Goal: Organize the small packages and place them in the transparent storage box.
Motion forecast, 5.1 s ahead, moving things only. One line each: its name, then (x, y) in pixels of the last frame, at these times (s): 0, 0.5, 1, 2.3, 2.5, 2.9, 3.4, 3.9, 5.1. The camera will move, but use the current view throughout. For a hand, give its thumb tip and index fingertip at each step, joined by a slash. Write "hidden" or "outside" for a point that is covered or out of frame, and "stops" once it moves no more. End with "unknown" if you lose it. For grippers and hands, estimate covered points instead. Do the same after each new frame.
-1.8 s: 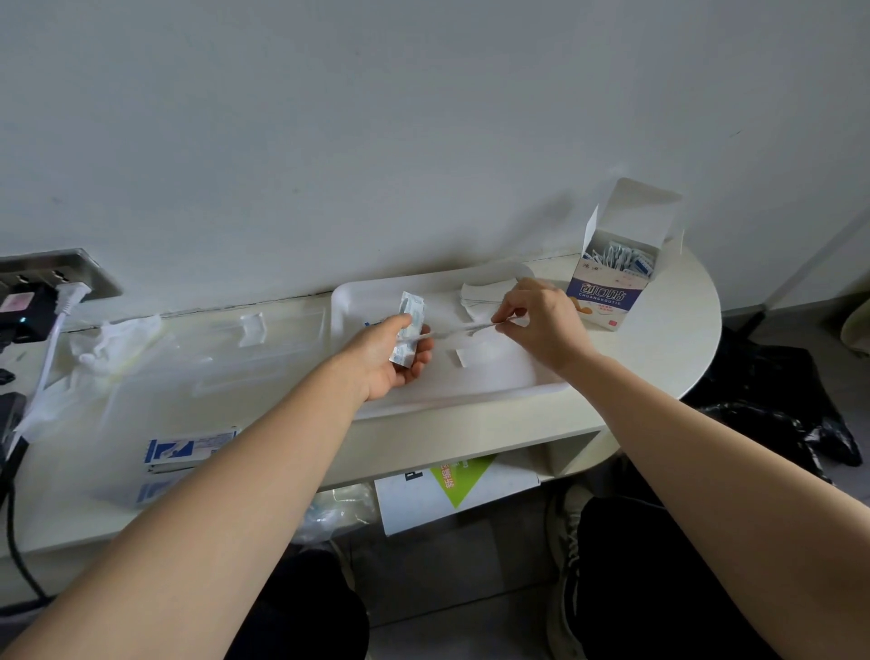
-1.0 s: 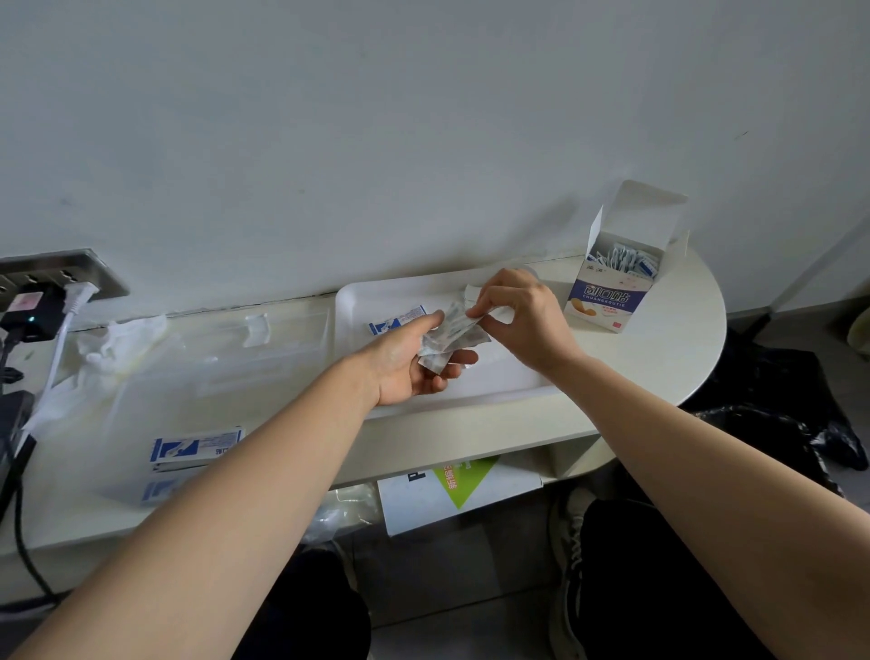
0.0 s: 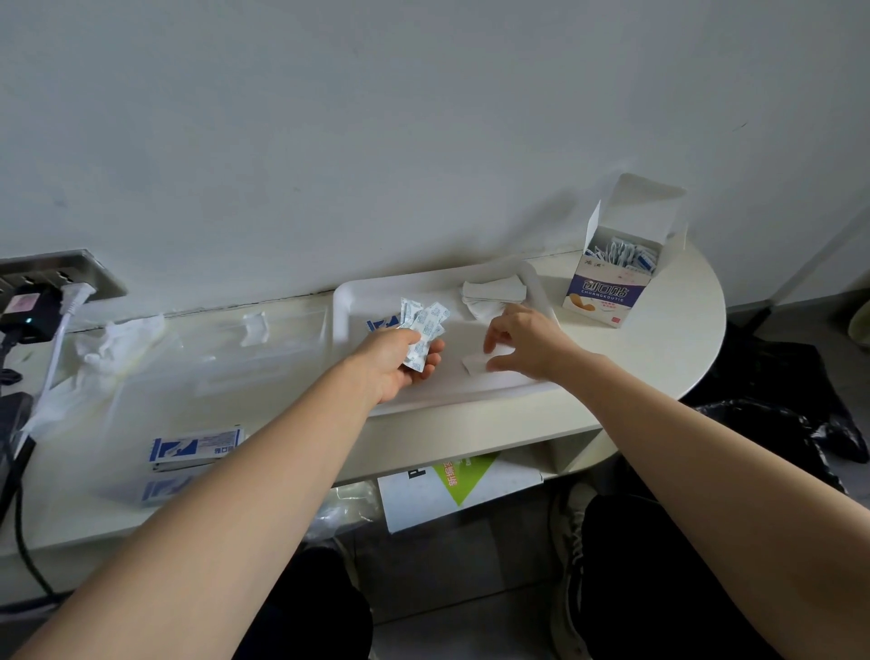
stack of pale bandage packets: (420, 332) (413, 338) (412, 334) (460, 348) (454, 358) (448, 355) (450, 357) (362, 321) (268, 433)
left hand: (416, 341)/(430, 334) (412, 354)/(426, 339) (407, 348)/(421, 340) (437, 360)/(447, 342) (430, 363)/(439, 346) (415, 364)/(417, 342) (424, 362)/(432, 354) (334, 317)/(357, 322) (190, 441)/(219, 427)
right hand: (485, 365)/(487, 347) (455, 371)/(482, 350) (465, 320)/(476, 326) (478, 358)/(465, 343) (476, 363)/(465, 347) (476, 358)/(468, 346) (475, 362)/(469, 357) (392, 315)/(391, 316) (293, 400)/(280, 396)

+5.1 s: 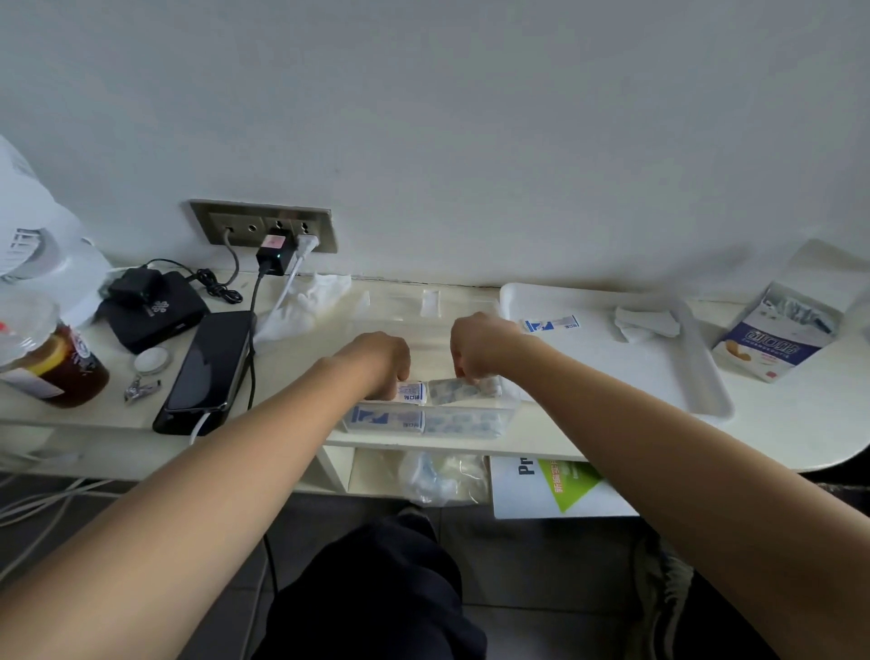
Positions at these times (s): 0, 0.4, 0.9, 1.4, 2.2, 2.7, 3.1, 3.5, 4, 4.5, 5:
stack of pale bandage packets: (647, 324) (647, 324) (647, 324) (647, 324) (635, 336) (628, 329) (632, 326) (610, 329) (617, 361) (619, 367) (625, 366)
left hand: (386, 382)/(402, 378) (388, 382)/(403, 375) (400, 382)/(402, 375) (541, 311)/(552, 314) (581, 341)/(585, 324) (581, 343)/(584, 327) (611, 318)/(598, 314) (604, 313)/(628, 310) (597, 363)/(603, 347) (600, 368)/(606, 358) (599, 366)/(600, 354)
right hand: (476, 369)/(460, 364) (468, 376)/(454, 371) (447, 393)/(436, 381) (606, 333)/(595, 323) (635, 343)/(632, 321) (647, 326)/(646, 330) (636, 321)/(633, 337) (610, 331)/(595, 334) (638, 359)/(629, 358) (646, 373)/(637, 366) (650, 371)/(640, 368)

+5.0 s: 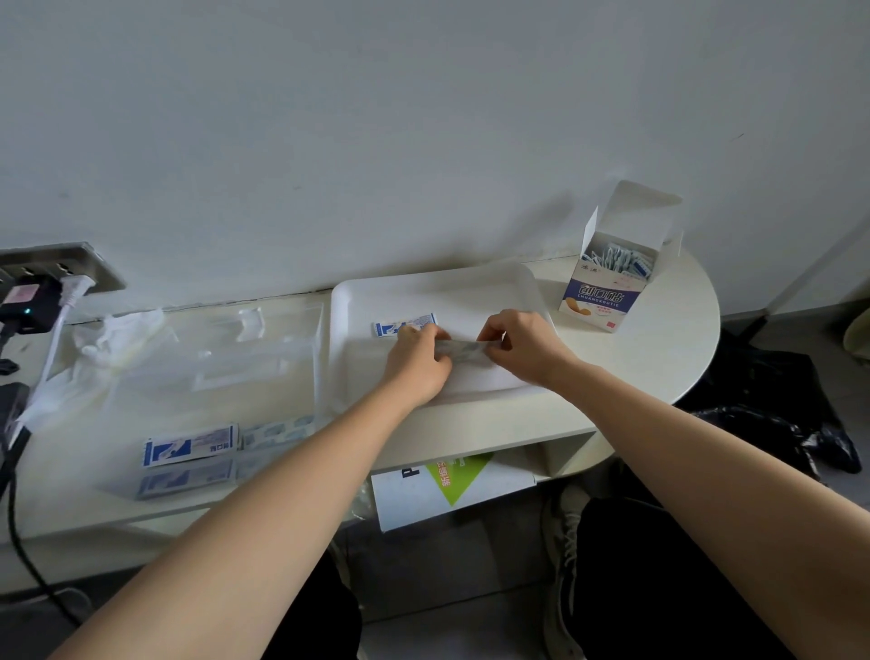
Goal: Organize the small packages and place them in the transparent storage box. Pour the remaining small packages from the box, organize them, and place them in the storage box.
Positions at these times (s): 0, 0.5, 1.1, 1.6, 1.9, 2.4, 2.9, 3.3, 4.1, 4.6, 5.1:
blue and white bandage carton: (608, 282) (608, 282) (608, 282) (608, 282) (608, 282) (608, 282) (608, 282) (608, 282) (518, 233) (409, 290) (361, 282)
stack of pale bandage packets: (465, 350) (468, 334) (273, 321) (220, 390) (268, 429) (278, 426) stops
left hand: (439, 355)/(445, 341) (436, 331)/(450, 330) (243, 310)/(264, 305) (193, 382)/(211, 382) (196, 431)/(213, 410) (193, 439)/(216, 424) (205, 409)/(210, 405) (405, 321)/(411, 306) (520, 303)/(475, 257) (395, 327)/(377, 260) (349, 314)/(319, 270)
right hand: (491, 349)/(483, 347) (489, 334)/(483, 336) (299, 313)/(298, 317) (227, 374)/(230, 372) (257, 407)/(264, 406) (279, 405)/(278, 398) (250, 393)/(246, 394) (467, 285)/(453, 275) (566, 243)/(572, 241) (451, 309)/(445, 302) (485, 334)/(489, 338)

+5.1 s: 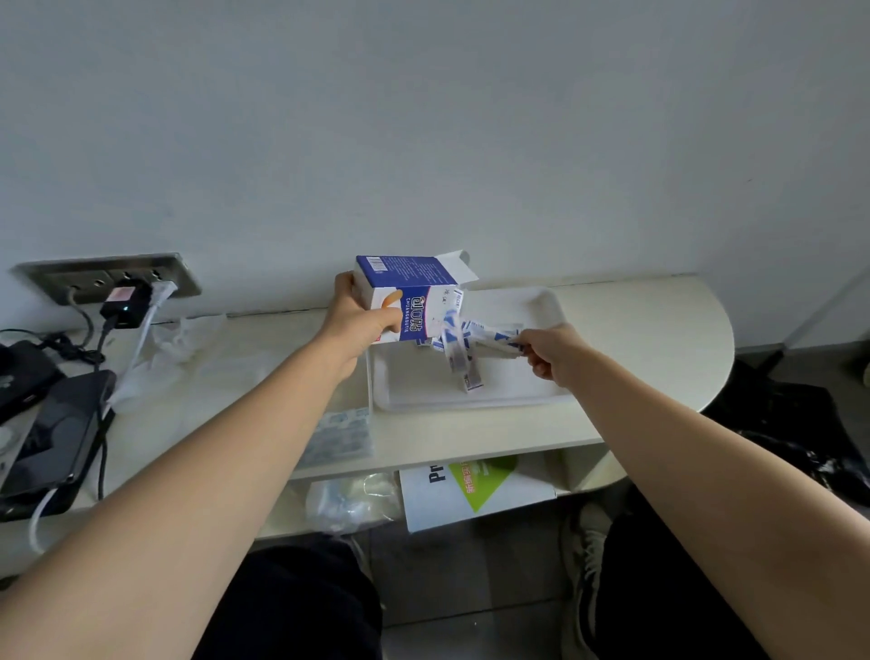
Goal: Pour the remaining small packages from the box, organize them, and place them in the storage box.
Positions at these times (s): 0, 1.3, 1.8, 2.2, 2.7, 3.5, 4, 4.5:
blue and white bandage carton: (409, 295) (428, 282) (425, 273) (508, 271) (625, 306) stops
left hand: (399, 321)/(376, 283) (430, 317)/(401, 289) (434, 306)/(406, 285) (507, 323)/(476, 291) (487, 353)/(484, 325) (455, 369)/(454, 348) (466, 368)/(457, 348) (464, 389)/(456, 360)
right hand: (514, 347)/(518, 350) (483, 308)/(467, 305) (482, 303)/(496, 278) (529, 291)/(536, 298) (643, 318)/(639, 301) (474, 360)/(493, 364) (490, 338)/(496, 334) (496, 392)/(493, 370)

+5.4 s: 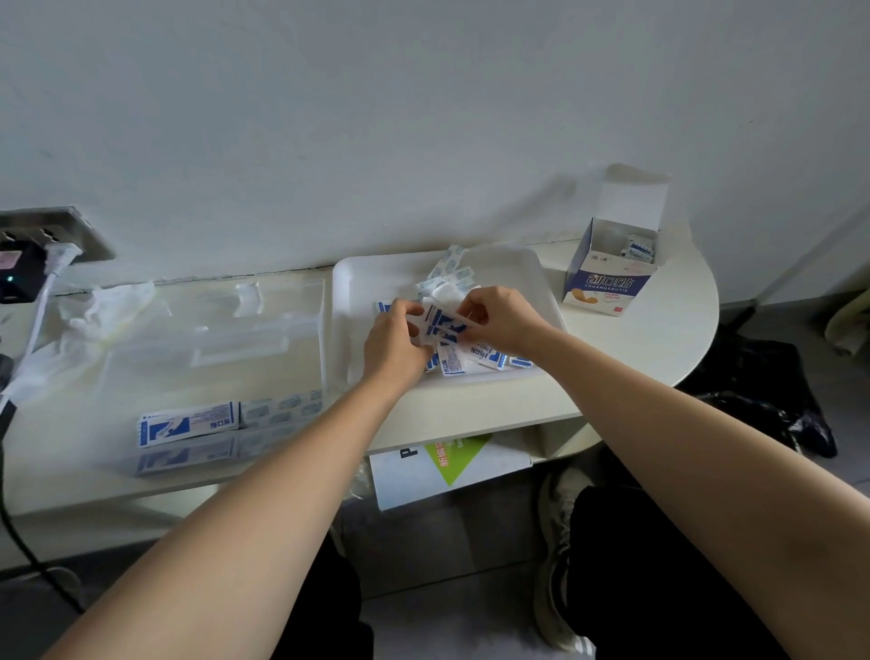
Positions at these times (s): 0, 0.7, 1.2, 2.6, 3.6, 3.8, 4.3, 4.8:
stack of blue and white bandage packets: (442, 327) (440, 330) (442, 328) (453, 331) (457, 345) (452, 325) (271, 304) (232, 367)
left hand: (432, 344)/(419, 310) (439, 344)/(419, 315) (457, 346)/(421, 317) (446, 343)/(442, 314) (443, 355)/(446, 347) (439, 332)/(444, 329) (230, 316)/(234, 315) (117, 363)/(102, 360)
right hand: (457, 336)/(461, 322) (451, 355)/(458, 341) (432, 355)/(456, 341) (462, 344)/(465, 330) (475, 354)/(472, 347) (472, 330)/(475, 329) (289, 298)/(280, 292) (231, 359)/(224, 360)

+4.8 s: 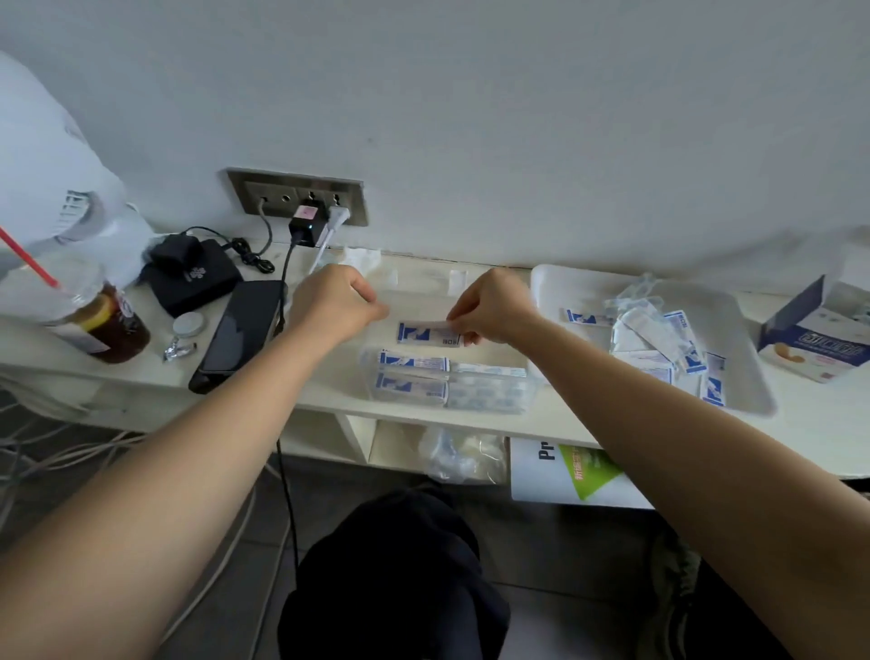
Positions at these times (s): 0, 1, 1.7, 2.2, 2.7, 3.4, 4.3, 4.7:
stack of blue and white bandage packets: (430, 333) (419, 348) (387, 351) stops
stack of blue and white bandage packets: (647, 370) (647, 370) (647, 370) (629, 364) (657, 325) (659, 318) (679, 312) (670, 323)
left hand: (386, 306)/(375, 301) (378, 326)/(364, 306) (569, 287)/(573, 282) (612, 371)/(610, 341) (630, 334)/(619, 324) (630, 327)/(646, 317) (598, 326)/(630, 323) (656, 324)/(654, 322)
right hand: (458, 325)/(453, 325) (449, 344)/(454, 341) (610, 294)/(592, 296) (633, 371)/(638, 348) (660, 330)/(671, 325) (656, 325)/(652, 326) (669, 317)/(655, 318) (663, 334)/(659, 335)

